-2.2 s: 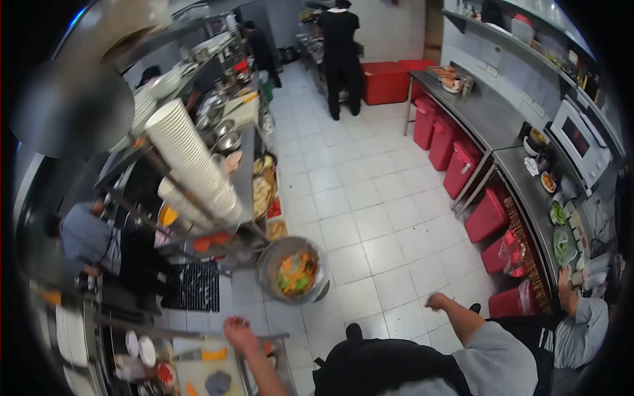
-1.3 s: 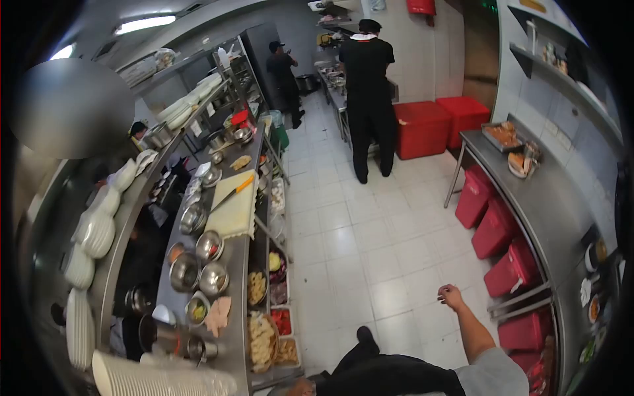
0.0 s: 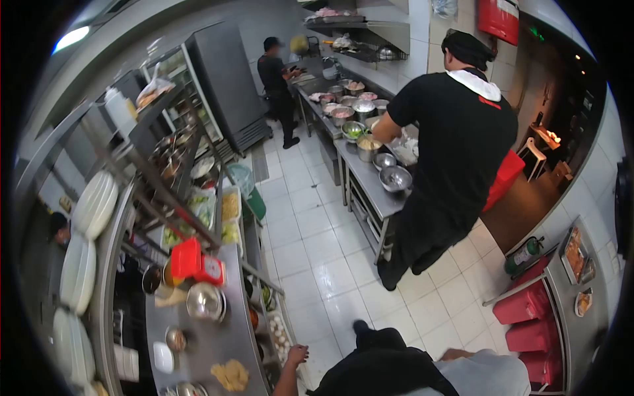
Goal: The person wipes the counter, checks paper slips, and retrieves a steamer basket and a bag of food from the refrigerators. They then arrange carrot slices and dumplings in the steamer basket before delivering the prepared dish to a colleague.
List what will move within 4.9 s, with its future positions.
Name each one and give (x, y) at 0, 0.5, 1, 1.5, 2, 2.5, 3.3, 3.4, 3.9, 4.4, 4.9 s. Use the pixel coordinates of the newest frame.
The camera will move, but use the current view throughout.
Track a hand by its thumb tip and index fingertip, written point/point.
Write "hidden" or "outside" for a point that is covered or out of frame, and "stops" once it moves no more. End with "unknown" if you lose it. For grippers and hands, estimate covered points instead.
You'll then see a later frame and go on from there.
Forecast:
gray freezer door: hidden (136, 121) (136, 121) (136, 121) (136, 121) (136, 121) (134, 122) (123, 133) (120, 149) (123, 139) (123, 139)
left hand: (308, 344)/(308, 347) (290, 276)/(286, 279) (264, 210)/(262, 215) (253, 179)/(253, 185) (232, 155)/(231, 160) (172, 119)/(171, 122) (143, 126)/(143, 128) (136, 146)/(135, 147) (119, 177)/(119, 182) (170, 191)/(170, 193) (152, 148)/(154, 148)
right hand: (432, 356)/(439, 357) (340, 224)/(341, 226) (349, 218)/(351, 220) (294, 144)/(295, 145) (285, 145)/(287, 147) (268, 135)/(267, 135) (220, 141)/(221, 141) (200, 136)/(201, 139) (153, 146)/(154, 142) (161, 150)/(162, 151) (156, 143)/(156, 142)

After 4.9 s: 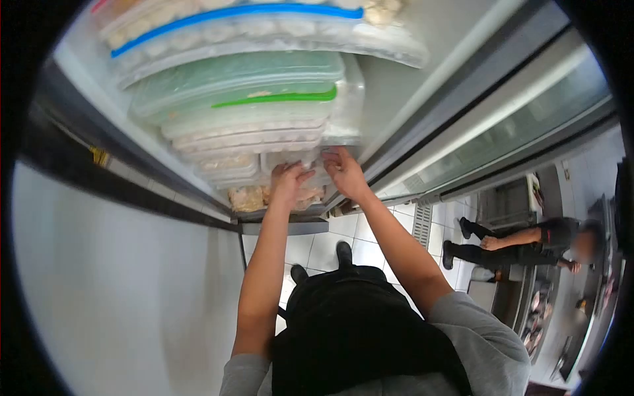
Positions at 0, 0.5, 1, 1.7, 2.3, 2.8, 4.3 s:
thin outer plastic bag: hidden hidden (317, 159) (322, 179) (342, 204) (374, 238) (385, 267)
clear plastic food bag: hidden hidden hidden (340, 175) (353, 199) (389, 233) (399, 266)
bunch of white spring rolls: hidden hidden hidden (344, 174) (356, 195) (399, 234) (410, 265)
plastic-wrapped frozen food packet: hidden hidden (315, 162) (304, 179) (315, 236) (295, 250) (306, 158)
left hand: (302, 161)/(301, 155) (321, 152)/(319, 143) (338, 165)/(331, 174) (298, 185)/(297, 183) (311, 277)/(317, 255) (269, 290)/(270, 259) (308, 139)/(300, 128)
right hand: (327, 160)/(327, 150) (335, 166)/(341, 150) (345, 176)/(337, 171) (345, 194)/(338, 186) (364, 231)/(359, 207) (403, 260)/(398, 242) (411, 291)/(407, 270)

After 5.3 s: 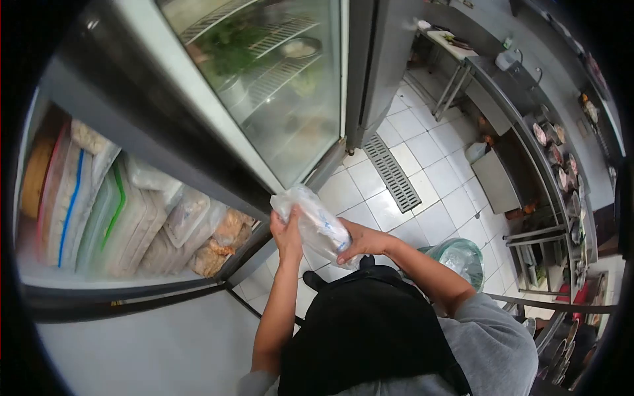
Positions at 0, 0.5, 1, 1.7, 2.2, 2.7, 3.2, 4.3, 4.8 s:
gray freezer door: (154, 348) (154, 348) (154, 348) (154, 348) (174, 391) (242, 363) (289, 394) stops
thin outer plastic bag: (312, 224) (371, 224) (415, 210) (474, 244) (456, 273) (456, 273) (456, 273) hidden hidden
clear plastic food bag: (317, 224) (386, 227) (421, 217) (427, 302) outside outside (385, 305) (575, 209) (604, 202)
bunch of white spring rolls: (320, 222) (386, 228) (420, 217) (427, 302) outside outside (385, 305) (575, 208) (604, 201)
left hand: (297, 204)/(286, 196) (362, 185)/(365, 186) (423, 167)/(428, 176) (501, 226)/(496, 220) (448, 241)/(450, 236) (451, 200)/(449, 197) (463, 184)/(459, 183) (577, 208)/(575, 213) (606, 204)/(610, 212)
right hand: (338, 261)/(325, 224) (411, 216)/(404, 221) (447, 194)/(448, 192) (421, 305)/(416, 304) outside outside (385, 312)/(373, 310) (570, 208)/(575, 215) (595, 212)/(600, 216)

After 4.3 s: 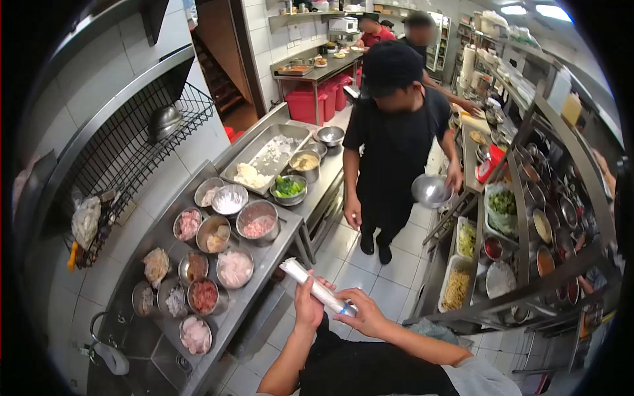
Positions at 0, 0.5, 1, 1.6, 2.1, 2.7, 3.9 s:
clear plastic food bag: (317, 287) (297, 230) (454, 213) (416, 153) (421, 126) (378, 95) (392, 63)
bunch of white spring rolls: (314, 285) (293, 228) (454, 209) (414, 151) (421, 125) (386, 96) (397, 80)
left hand: (309, 276)/(313, 269) (323, 246)/(322, 197) (457, 210)/(456, 207) (397, 138)/(412, 140) (409, 114)/(415, 124) (373, 91)/(376, 92) (392, 60)/(392, 60)
right hand: (336, 317)/(337, 294) (332, 259)/(337, 237) (452, 245)/(457, 248) (428, 166)/(431, 157) (421, 141)/(430, 131) (391, 101)/(384, 99) (397, 76)/(393, 79)

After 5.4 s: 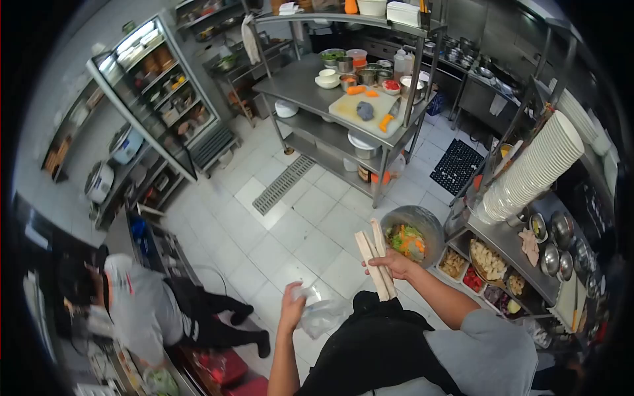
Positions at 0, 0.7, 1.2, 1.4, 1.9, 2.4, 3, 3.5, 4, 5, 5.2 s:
clear plastic food bag: (322, 313) (261, 219) (246, 158) (235, 142) (232, 118) (248, 111) (261, 82) (286, 41) (291, 49) (294, 60) (294, 60)
bunch of white spring rolls: (376, 260) (234, 172) (232, 113) (223, 102) (224, 83) (265, 62) (279, 53) (289, 52) (303, 46) (340, 15) (346, 9)
left hand: (305, 295)/(301, 283) (231, 167)/(237, 168) (231, 105)/(234, 107) (218, 96)/(224, 99) (220, 79)/(224, 81) (249, 78)/(252, 83) (265, 59)/(266, 60) (281, 24)/(281, 27) (288, 37)/(288, 34) (299, 45)/(298, 45) (303, 48)/(304, 48)
right hand: (371, 260)/(363, 254) (237, 177)/(239, 174) (234, 124)/(236, 126) (230, 108)/(228, 109) (227, 84)/(230, 84) (260, 65)/(265, 66) (275, 54)/(279, 55) (284, 52)/(288, 55) (299, 45)/(302, 47) (337, 15)/(339, 17) (343, 10)/(345, 11)

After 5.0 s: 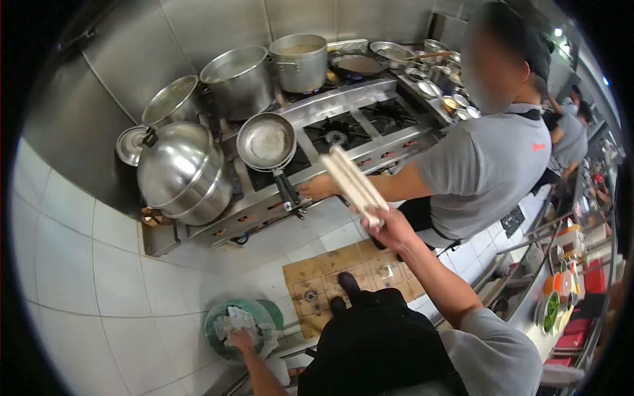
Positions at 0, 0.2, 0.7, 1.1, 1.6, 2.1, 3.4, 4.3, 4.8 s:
bunch of white spring rolls: (354, 184) (331, 132) (300, 53) outside (363, 52) (365, 69) hidden hidden hidden
white knotted towel: hidden hidden hidden hidden hidden hidden hidden (556, 381) (551, 363)
left hand: (243, 325)/(236, 324) (265, 322)/(265, 320) (289, 323)/(290, 327) (266, 287)/(264, 289) (275, 265)/(276, 270) (287, 256)/(288, 259) (346, 326)/(345, 328) (515, 386)/(526, 378) outside/(486, 392)
right hand: (370, 206)/(360, 196) (339, 148)/(329, 141) (301, 55)/(297, 55) (327, 0)/(327, 1) (365, 48)/(363, 48) (366, 60)/(363, 63) (306, 9)/(280, 11) outside outside

